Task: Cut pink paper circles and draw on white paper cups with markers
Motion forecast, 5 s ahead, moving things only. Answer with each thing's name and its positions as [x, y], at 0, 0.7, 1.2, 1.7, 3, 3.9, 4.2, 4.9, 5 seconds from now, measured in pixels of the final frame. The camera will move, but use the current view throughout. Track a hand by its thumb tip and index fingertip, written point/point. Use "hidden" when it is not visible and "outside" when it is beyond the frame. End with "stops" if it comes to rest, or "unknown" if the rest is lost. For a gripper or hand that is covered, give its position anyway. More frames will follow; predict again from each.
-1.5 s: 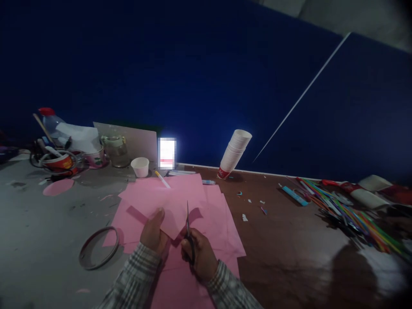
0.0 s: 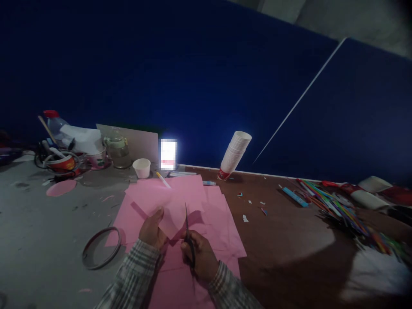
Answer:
right hand: [181, 241]/[181, 240] [177, 243]/[181, 242] [178, 244]/[181, 243] [177, 247]/[180, 244] [176, 249]/[181, 245] [181, 242]/[182, 242] stops

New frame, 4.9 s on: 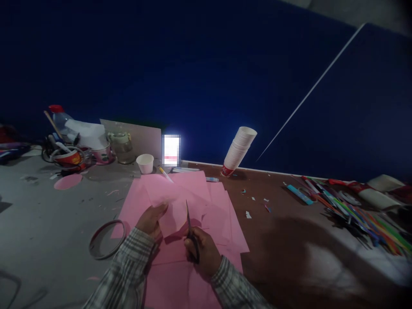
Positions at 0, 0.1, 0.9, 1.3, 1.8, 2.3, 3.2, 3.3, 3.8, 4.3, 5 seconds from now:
right hand: [184, 239]/[185, 238] [184, 239]/[185, 239] [179, 245]/[181, 242] [177, 245]/[181, 243] [177, 245]/[182, 242] [177, 247]/[182, 242] [181, 248]/[183, 242] [183, 247]/[183, 242] [191, 243]/[184, 243] [189, 241]/[184, 241] [188, 238]/[185, 240]

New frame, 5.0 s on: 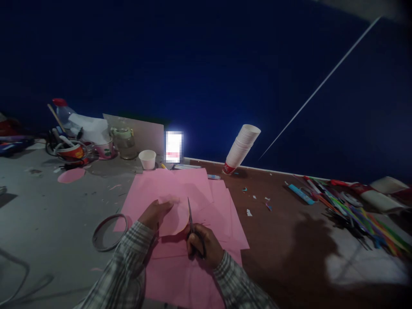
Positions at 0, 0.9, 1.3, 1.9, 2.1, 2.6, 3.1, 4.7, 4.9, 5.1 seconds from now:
piece of pink paper: [174, 213] [173, 213] [173, 213] [171, 214] [171, 213] [166, 215] [165, 215] [179, 197] stops
left hand: [176, 202]/[181, 199] [175, 201]/[179, 200] [176, 201]/[179, 201] [164, 194]/[168, 193] [162, 194]/[166, 191] [167, 198]/[165, 200] [164, 197]/[163, 199] [183, 200]/[179, 199] stops
right hand: [190, 233]/[187, 235] [187, 236]/[187, 238] [187, 236]/[186, 237] [184, 240]/[185, 239] [184, 240]/[185, 239] [181, 245]/[184, 243] [182, 246]/[185, 244] [184, 230]/[187, 228] stops

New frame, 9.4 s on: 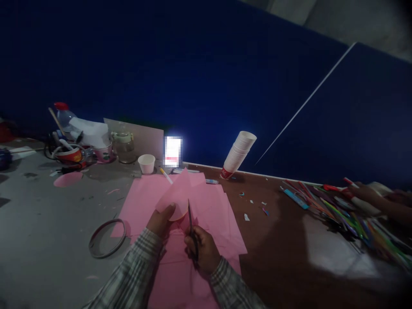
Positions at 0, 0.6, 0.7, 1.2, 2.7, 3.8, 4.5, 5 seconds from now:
black-handled scissors: [191, 226] [192, 224] [192, 224] [192, 225] [195, 224] [191, 224] [190, 220] [185, 214]
left hand: [178, 203]/[175, 194] [179, 205]/[179, 203] [180, 205]/[180, 204] [179, 205]/[180, 202] [194, 218]/[193, 212] [181, 204]/[180, 202] unknown
right hand: [182, 237]/[185, 237] [183, 235]/[186, 233] [182, 236]/[186, 233] [181, 237]/[187, 234] [184, 233]/[187, 234] [185, 234]/[184, 234] [185, 228]/[186, 231] [176, 224]/[178, 222]

